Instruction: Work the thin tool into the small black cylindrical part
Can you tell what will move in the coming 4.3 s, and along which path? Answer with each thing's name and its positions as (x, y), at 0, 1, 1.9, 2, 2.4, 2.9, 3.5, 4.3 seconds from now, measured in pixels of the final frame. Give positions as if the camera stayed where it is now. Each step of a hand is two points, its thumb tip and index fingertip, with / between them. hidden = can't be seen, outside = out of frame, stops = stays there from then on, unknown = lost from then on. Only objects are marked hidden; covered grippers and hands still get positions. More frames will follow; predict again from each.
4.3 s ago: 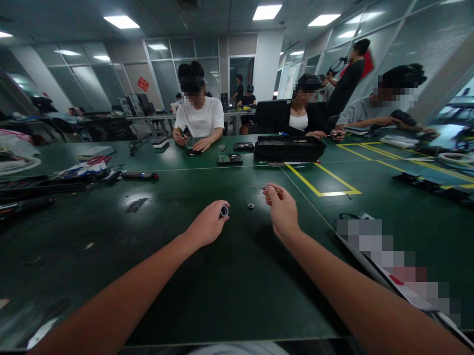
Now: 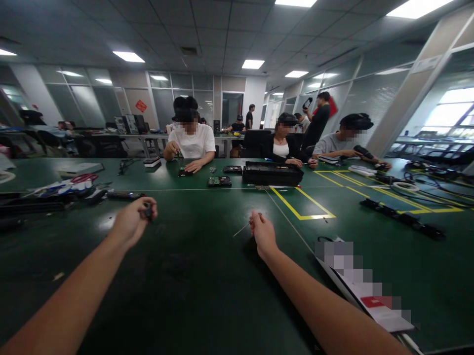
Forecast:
thin metal screwdriver: (245, 227) (232, 228) (229, 233) (230, 233) (229, 232) (228, 232) (229, 233) (238, 224)
right hand: (252, 211)/(249, 220) (238, 221)/(235, 222) (234, 227)/(232, 232) (236, 223)/(232, 228) (234, 227)/(230, 222) (233, 226)/(231, 225) (236, 225)/(232, 225) (247, 213)/(245, 218)

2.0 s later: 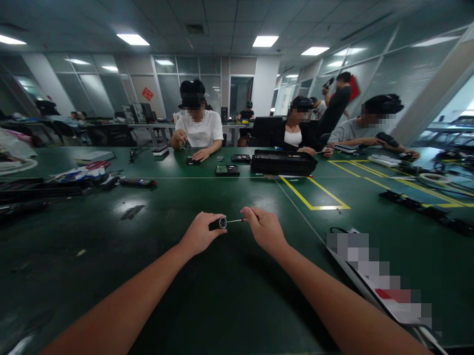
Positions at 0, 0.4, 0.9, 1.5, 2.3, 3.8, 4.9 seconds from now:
thin metal screwdriver: (239, 220) (237, 219) (237, 218) (238, 219) (247, 211) stops
small black cylindrical part: (218, 224) (216, 222) (217, 222) (217, 222) (219, 222) (216, 219) (183, 211)
left hand: (226, 230)/(227, 219) (223, 227)/(224, 216) (224, 227)/(225, 217) (224, 228)/(225, 217) (226, 227)/(224, 218) (222, 220)/(224, 224) (185, 205)/(187, 204)
right hand: (245, 209)/(241, 215) (243, 214)/(238, 208) (242, 213)/(240, 212) (245, 212)/(241, 212) (257, 201)/(254, 205) stops

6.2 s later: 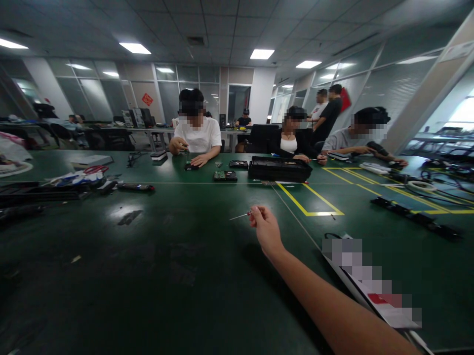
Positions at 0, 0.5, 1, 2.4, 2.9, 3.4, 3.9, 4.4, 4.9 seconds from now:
thin metal screwdriver: (244, 215) (245, 216) (241, 221) (236, 219) (235, 220) (238, 223) (235, 222) (239, 220) (239, 221)
small black cylindrical part: hidden hidden (103, 210) (215, 225) (216, 226) (217, 228) (216, 226) (219, 230) (219, 230)
right hand: (253, 207)/(251, 211) (252, 207)/(250, 211) (248, 208)/(246, 217) (247, 212)/(243, 216) (243, 216)/(243, 221) (245, 216)/(240, 211) (242, 218)/(241, 216) (248, 210)/(246, 215) (249, 210)/(246, 214)

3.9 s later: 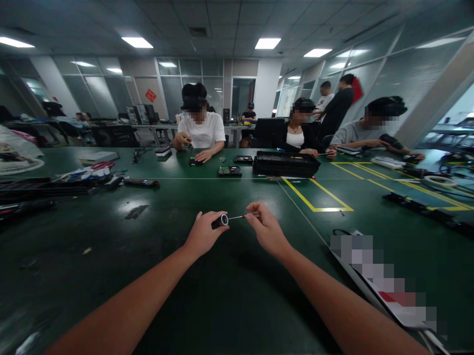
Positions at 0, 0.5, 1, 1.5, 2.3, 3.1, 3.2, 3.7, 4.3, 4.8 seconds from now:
right hand: (248, 213)/(246, 211) (254, 205)/(251, 210) (254, 204)/(252, 209) (254, 205)/(250, 208) (253, 205)/(250, 210) (250, 209)/(246, 214) (251, 208)/(246, 215) (249, 210)/(246, 209) (258, 202)/(256, 209) (253, 205)/(248, 211)

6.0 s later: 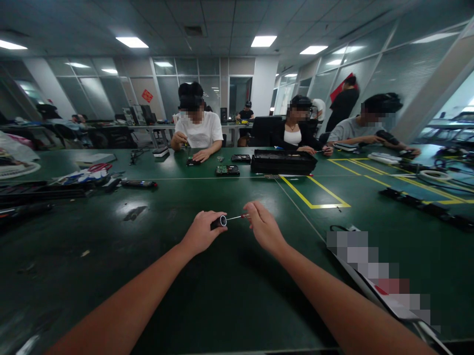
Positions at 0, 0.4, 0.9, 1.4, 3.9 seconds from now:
thin metal screwdriver: (239, 217) (244, 214) (252, 205) (253, 205) (248, 209)
right hand: (250, 209)/(244, 210) (255, 202)/(254, 210) (264, 199)/(260, 203) (266, 198)/(262, 201) (258, 201)/(256, 205)

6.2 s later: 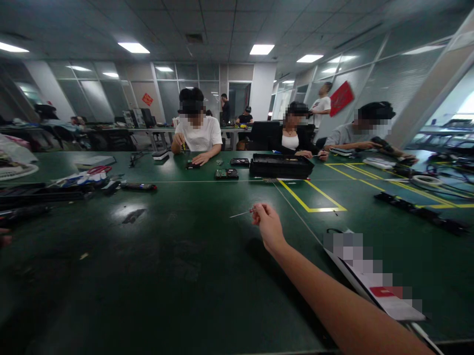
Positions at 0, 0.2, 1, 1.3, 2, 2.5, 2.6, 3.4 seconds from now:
thin metal screwdriver: (245, 213) (243, 214) (242, 211) (240, 215) (238, 218) stops
right hand: (256, 203)/(253, 207) (254, 203)/(251, 209) (256, 203)/(251, 205) (252, 206)/(247, 209) (246, 210)/(244, 216) (247, 211)/(241, 214) (247, 212)/(241, 210) (249, 211)/(246, 208)

